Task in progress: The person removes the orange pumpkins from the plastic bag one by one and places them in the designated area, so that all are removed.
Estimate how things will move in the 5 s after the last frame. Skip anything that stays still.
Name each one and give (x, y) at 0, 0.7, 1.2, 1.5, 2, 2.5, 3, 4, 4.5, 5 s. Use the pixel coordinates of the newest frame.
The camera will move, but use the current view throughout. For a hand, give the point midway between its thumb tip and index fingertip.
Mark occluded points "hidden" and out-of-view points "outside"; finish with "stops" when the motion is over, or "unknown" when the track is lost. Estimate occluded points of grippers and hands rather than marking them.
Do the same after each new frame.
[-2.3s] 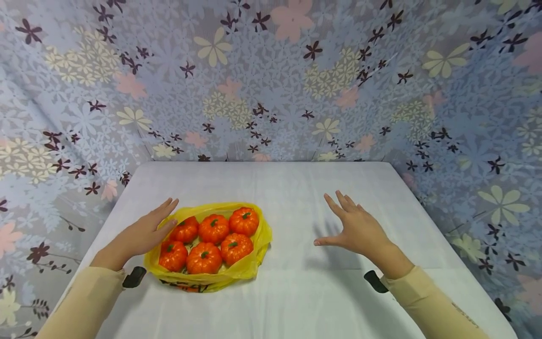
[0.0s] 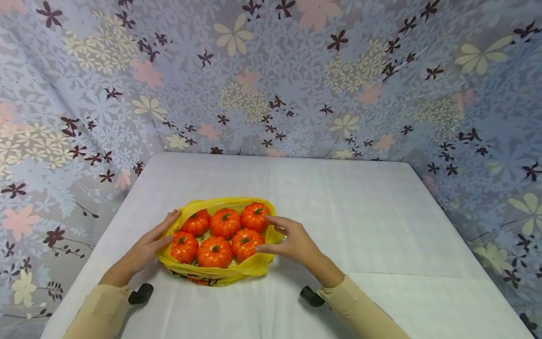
small orange pumpkin: (247, 245) (247, 245) (247, 245) (247, 244) (247, 242) (253, 233) (276, 223) (341, 219) (365, 224) (369, 227)
right hand: (267, 232) (256, 242) (254, 246) (253, 246) (255, 242) (261, 234) (283, 223) (349, 219) (372, 224) (377, 227)

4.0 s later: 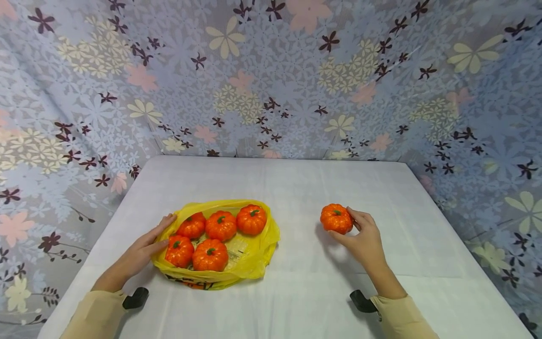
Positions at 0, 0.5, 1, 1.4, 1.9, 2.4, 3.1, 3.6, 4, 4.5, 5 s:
small orange pumpkin: (336, 219) (360, 224) (365, 228) stops
right hand: (344, 220) (368, 224) (373, 228) (378, 227) (379, 205) (372, 196) (334, 199) (303, 210) (283, 212) (268, 214) (263, 214)

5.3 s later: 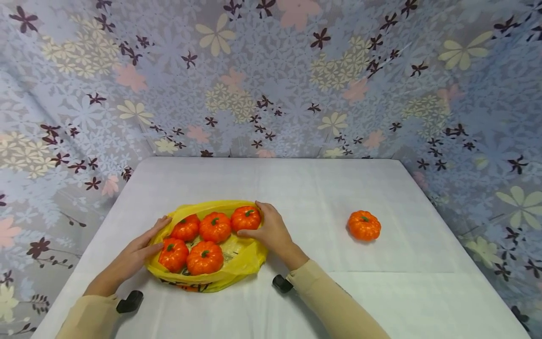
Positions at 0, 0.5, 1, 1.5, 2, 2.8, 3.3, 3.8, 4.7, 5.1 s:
small orange pumpkin: (246, 220) (246, 220) (247, 220) (248, 217) (257, 209) (289, 207) (307, 212) (320, 213) (329, 219) (329, 219)
right hand: (254, 215) (251, 218) (253, 217) (255, 215) (264, 206) (296, 206) (314, 210) (328, 211) (336, 217) (335, 217)

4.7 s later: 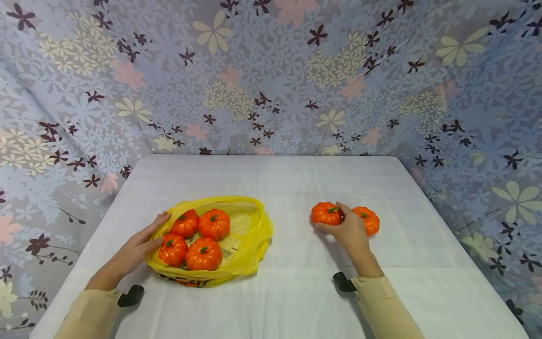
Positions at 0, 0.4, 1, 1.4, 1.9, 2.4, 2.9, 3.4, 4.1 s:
right hand: (333, 213) (333, 214) (333, 203) (329, 202) (321, 202) (302, 208) (286, 211) (272, 218) (251, 227)

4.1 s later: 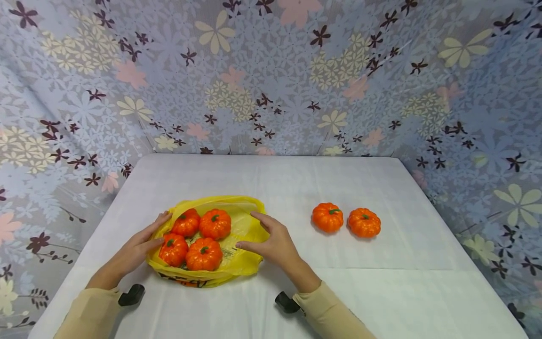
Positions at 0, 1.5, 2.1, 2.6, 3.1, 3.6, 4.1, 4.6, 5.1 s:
small orange pumpkin: (204, 254) (204, 254) (204, 254) (204, 254) (205, 250) (208, 245) (221, 234) (246, 216) (277, 212)
right hand: (252, 227) (211, 254) (212, 254) (212, 254) (212, 251) (214, 243) (228, 232) (255, 215) (285, 211)

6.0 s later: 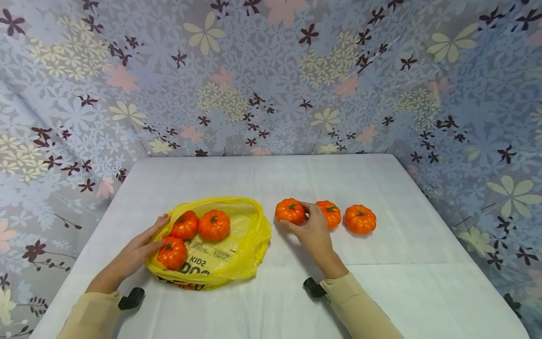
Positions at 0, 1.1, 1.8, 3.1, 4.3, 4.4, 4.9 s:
right hand: (297, 212) (298, 213) (291, 208) (261, 213) (230, 224) stops

